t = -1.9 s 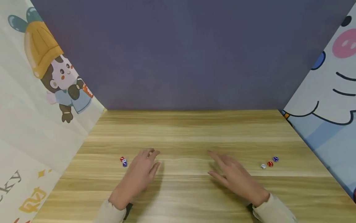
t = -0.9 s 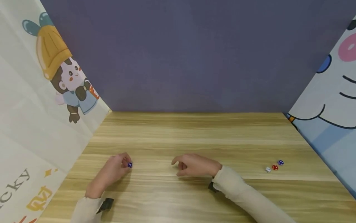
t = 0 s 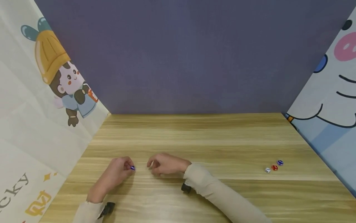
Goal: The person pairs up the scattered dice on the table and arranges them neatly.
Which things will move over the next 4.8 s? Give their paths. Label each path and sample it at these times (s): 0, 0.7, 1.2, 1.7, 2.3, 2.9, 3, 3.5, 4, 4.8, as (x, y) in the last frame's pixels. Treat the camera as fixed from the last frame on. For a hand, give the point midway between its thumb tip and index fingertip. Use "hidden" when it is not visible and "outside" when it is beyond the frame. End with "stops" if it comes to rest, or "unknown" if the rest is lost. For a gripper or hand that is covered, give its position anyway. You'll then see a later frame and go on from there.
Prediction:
blue die: (132, 168) (157, 164) (188, 161) (206, 166) (205, 172) (204, 180) (205, 181) (206, 178) stops
left hand: (134, 172) (158, 167) (189, 164) (206, 169) (205, 176) (204, 184) (204, 184) stops
right hand: (150, 172) (159, 167) (189, 164) (209, 168) (207, 176) (206, 185) (206, 184) (206, 183) (212, 179) (266, 153)

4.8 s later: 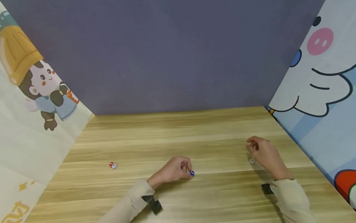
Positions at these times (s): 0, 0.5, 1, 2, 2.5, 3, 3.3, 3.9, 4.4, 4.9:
blue die: (263, 154) (263, 154) (264, 153) (264, 153) (260, 148) (242, 145) (221, 156) (199, 171) (196, 173) (196, 173)
right hand: (249, 146) (265, 153) (267, 156) (268, 156) (262, 150) (245, 149) (224, 159) (201, 174) (198, 177) (197, 176)

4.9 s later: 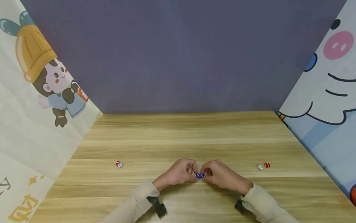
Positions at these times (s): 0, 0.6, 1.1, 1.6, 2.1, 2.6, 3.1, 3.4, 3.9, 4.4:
right hand: (203, 180) (203, 179) (206, 178) (237, 163) (255, 166) (260, 170) (265, 172) (265, 172) (265, 173) (261, 171)

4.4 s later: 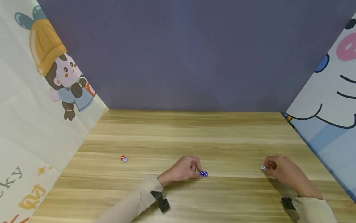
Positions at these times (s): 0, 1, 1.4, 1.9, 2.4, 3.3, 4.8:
blue die: (202, 173) (202, 173) (201, 173) (201, 173) (204, 169) (208, 161) (208, 161)
white die: (263, 168) (219, 154) (205, 158) (205, 159) (208, 156) (213, 149) (213, 148)
left hand: (203, 177) (203, 177) (203, 177) (203, 177) (206, 172) (208, 163) (136, 155)
right hand: (266, 172) (222, 159) (209, 162) (209, 163) (209, 159) (213, 152) (213, 152)

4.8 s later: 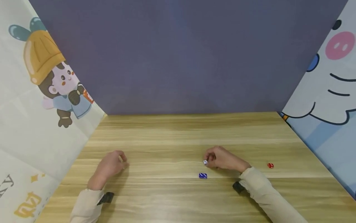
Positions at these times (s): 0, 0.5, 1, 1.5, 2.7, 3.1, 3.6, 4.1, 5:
white die: hidden (124, 166) (125, 166) (129, 165) (193, 159) (198, 161) (200, 162) stops
left hand: (127, 165) (122, 169) (123, 170) (129, 169) (195, 162) (199, 164) stops
right hand: (207, 166) (206, 165) (206, 165) (206, 165) (206, 165) (206, 165) (205, 165) (205, 165) (215, 166)

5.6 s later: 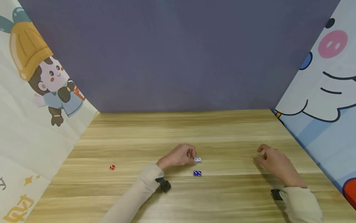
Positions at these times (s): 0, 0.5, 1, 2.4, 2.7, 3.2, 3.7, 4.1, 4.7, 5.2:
red die: (264, 162) (263, 161) (264, 161) (261, 160) (253, 160) (232, 156) (206, 147) (200, 149) stops
right hand: (257, 157) (264, 165) (268, 165) (264, 165) (256, 165) (234, 161) (209, 151) (202, 152) stops

